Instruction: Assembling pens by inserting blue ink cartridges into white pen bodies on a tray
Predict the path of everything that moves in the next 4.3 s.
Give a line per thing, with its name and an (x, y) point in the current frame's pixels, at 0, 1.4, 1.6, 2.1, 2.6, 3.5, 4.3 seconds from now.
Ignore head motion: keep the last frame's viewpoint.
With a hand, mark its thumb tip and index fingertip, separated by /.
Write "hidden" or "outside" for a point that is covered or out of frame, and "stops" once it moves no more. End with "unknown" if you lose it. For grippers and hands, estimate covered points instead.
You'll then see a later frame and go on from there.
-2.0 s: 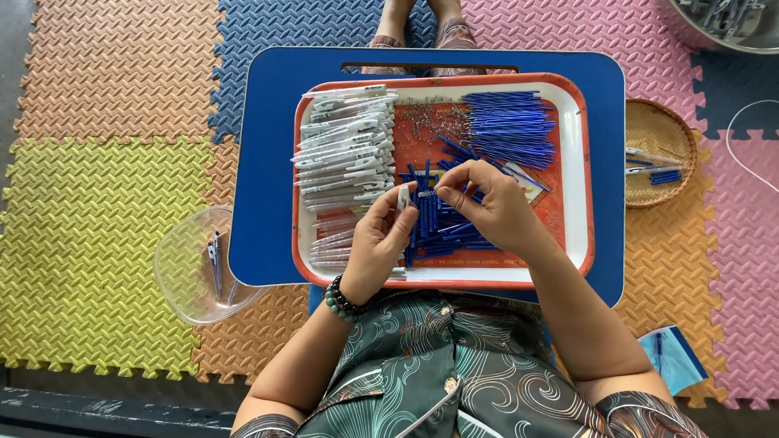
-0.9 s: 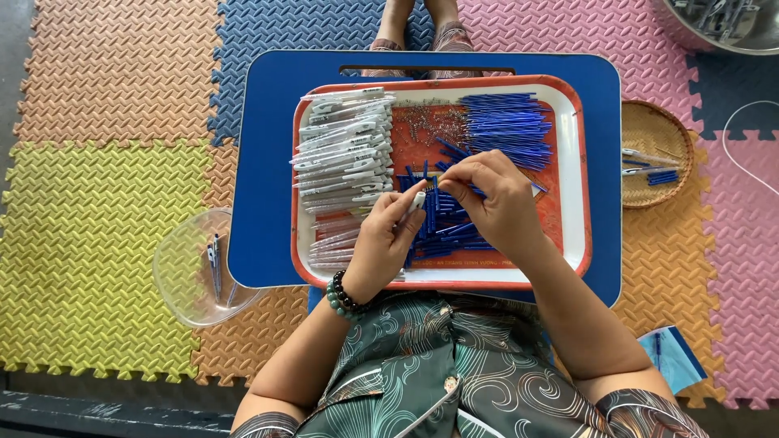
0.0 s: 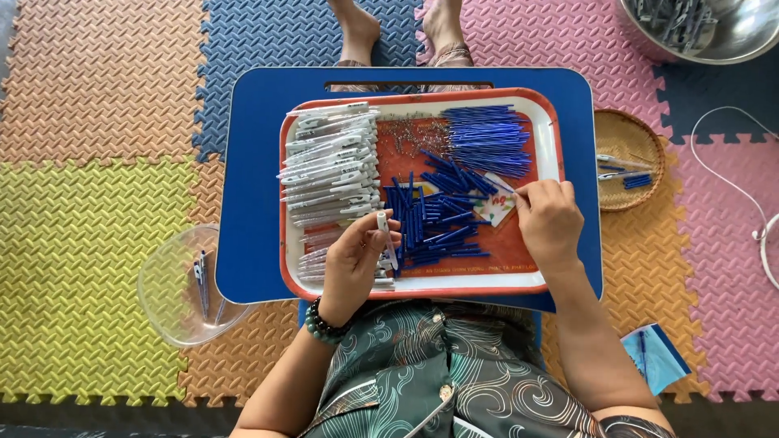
white pen body: (387, 238) (426, 248) (414, 245) (401, 249) (412, 247) (416, 260) (424, 241)
thin blue ink cartridge: (497, 184) (444, 219) hidden hidden hidden hidden hidden
blue pen plunger: hidden hidden hidden (445, 210) (437, 228) (433, 225) hidden
left hand: (380, 233)/(388, 211) (420, 262)/(430, 232) (410, 256)/(418, 227) (401, 245)/(409, 219) (411, 255)/(418, 225) (413, 252)/(423, 230) (414, 268)/(420, 251)
right hand: (515, 195)/(520, 194) (456, 200)/(466, 189) (446, 204)/(443, 200) (460, 217)/(458, 213) (462, 220)/(451, 218) (433, 218)/(432, 212) (438, 200)/(438, 206)

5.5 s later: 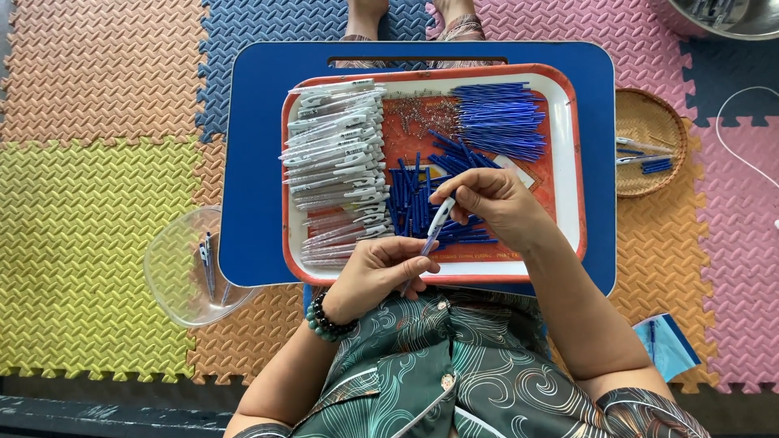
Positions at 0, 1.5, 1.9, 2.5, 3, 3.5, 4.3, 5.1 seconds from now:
white pen body: hidden hidden (414, 239) (421, 241) (397, 232) stops
thin blue ink cartridge: hidden hidden hidden hidden (495, 155) (456, 191) hidden hidden
small metal spring: hidden (437, 178) (425, 216) hidden hidden hidden hidden hidden
left hand: (424, 261)/(430, 243) (358, 256)/(356, 249) (405, 246)/(409, 228) (409, 250)/(414, 232) (392, 234)/(398, 212) (393, 231)/(403, 211) (396, 237)/(409, 218) (390, 234)/(400, 214)
right hand: (457, 190)/(444, 190) (443, 185)/(440, 180) (427, 213)/(432, 205) (429, 224)/(434, 221) (514, 166)/(518, 161) (483, 183)/(478, 184) (452, 189)/(452, 147) (464, 199)/(468, 196)

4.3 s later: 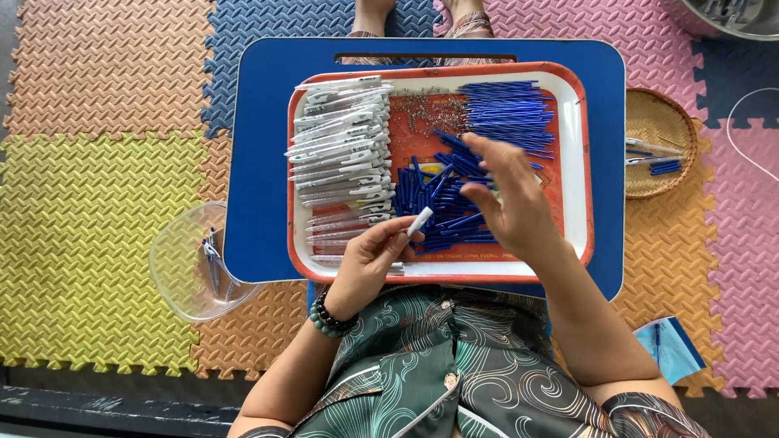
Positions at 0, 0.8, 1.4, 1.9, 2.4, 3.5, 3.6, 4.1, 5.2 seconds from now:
left hand: (403, 235)/(415, 216) (397, 232)/(407, 211) (404, 236)/(413, 216) (407, 239)/(419, 221) (409, 240)/(419, 223) (407, 239)/(417, 225) (406, 239)/(418, 225) (409, 238)/(420, 223) (349, 226)/(352, 219)
right hand: (460, 187)/(461, 144) (472, 197)/(477, 193) (456, 202)/(453, 202) (459, 189)/(459, 182) (448, 196)/(443, 198) (434, 197)/(444, 223) (434, 198)/(442, 222) (435, 190)/(450, 220) (416, 150)/(426, 149)

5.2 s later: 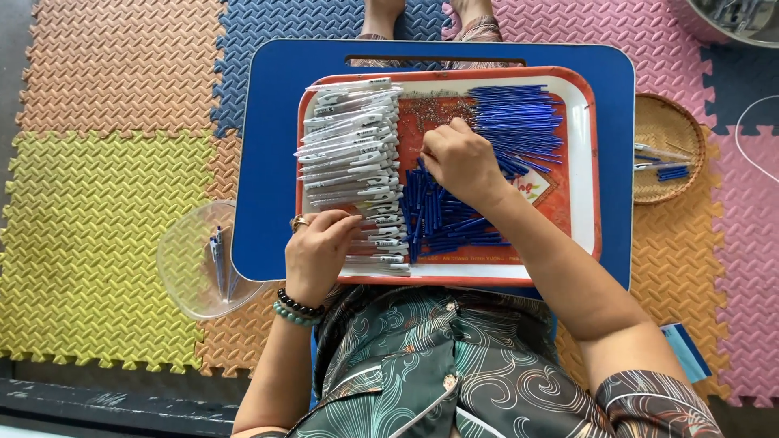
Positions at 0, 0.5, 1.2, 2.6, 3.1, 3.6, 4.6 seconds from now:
white pen body: hidden (378, 208) (413, 222) (412, 223) (413, 222) (423, 235) (412, 222)
thin blue ink cartridge: hidden hidden hidden (508, 183) (469, 204) (475, 209) hidden
small metal spring: hidden (437, 190) (431, 208) hidden hidden hidden hidden
left hand: (355, 228)/(358, 221) (369, 221)/(372, 209) (401, 235)/(407, 220) (402, 239)/(401, 224) (401, 238)/(402, 223) (409, 248)/(414, 234) (403, 241)/(404, 221)
right hand: (423, 154)/(433, 153) (449, 189)/(447, 188) (437, 207)/(433, 203) (537, 193)/(542, 194) (501, 201)/(497, 200) (504, 194)/(484, 194) (465, 192)/(460, 187)

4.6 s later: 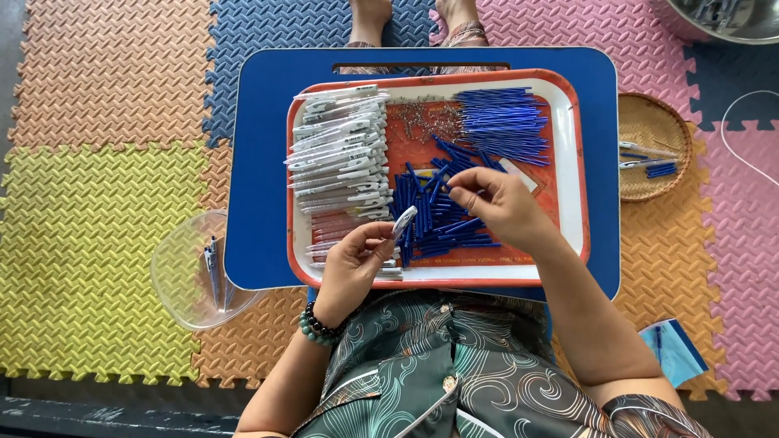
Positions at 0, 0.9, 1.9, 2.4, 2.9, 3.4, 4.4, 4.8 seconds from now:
white pen body: (400, 225) (409, 232) (418, 237) (416, 238) (191, 219) hidden hidden hidden
blue pen plunger: (446, 189) (435, 218) hidden hidden hidden hidden hidden hidden
left hand: (392, 244)/(393, 225) (395, 246)/(402, 234) (400, 250)/(408, 240) (400, 252)/(408, 242) (193, 238)/(188, 229) (326, 250)/(334, 239) (403, 252)/(409, 236) (399, 248)/(405, 231)
right hand: (452, 194)/(447, 189) (440, 210)/(439, 207) (441, 225)/(441, 225) (439, 224)/(440, 224) (410, 234)/(417, 218) (418, 233)/(418, 226) (432, 233)/(433, 223) (429, 238)/(421, 227)

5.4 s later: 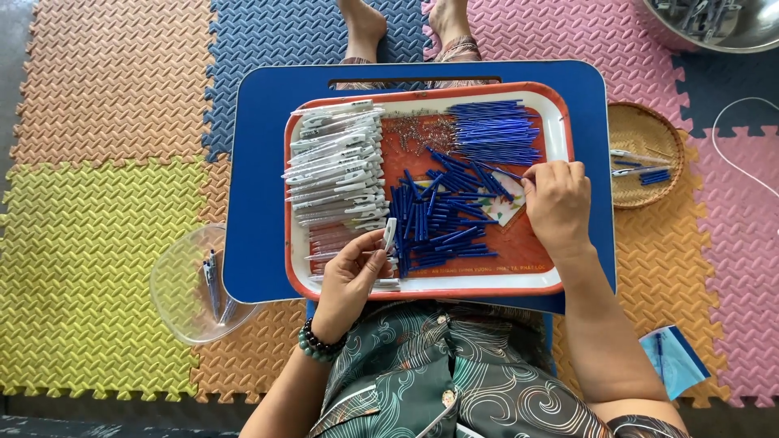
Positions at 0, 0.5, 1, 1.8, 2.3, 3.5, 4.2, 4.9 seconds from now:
white pen body: (388, 238) (399, 243) (415, 258) (402, 244) (404, 248) (413, 252) (414, 250) (402, 247)
thin blue ink cartridge: (502, 172) (451, 218) (452, 225) hidden hidden hidden hidden hidden
blue pen plunger: hidden hidden hidden hidden hidden (438, 229) (430, 235) (422, 231)
left hand: (380, 252)/(383, 230) (386, 255)/(397, 237) (400, 265)/(414, 248) (391, 256)/(400, 235) (396, 251)/(406, 231) (400, 265)/(409, 244) (400, 263)/(408, 245) (383, 257)/(392, 242)
right hand: (524, 177)/(530, 177) (481, 206)/(479, 207) (482, 204)/(463, 205) (474, 220)/(474, 209) (441, 218)/(435, 218) (448, 226)/(445, 214) (436, 235)/(432, 232) (433, 227)/(428, 221)

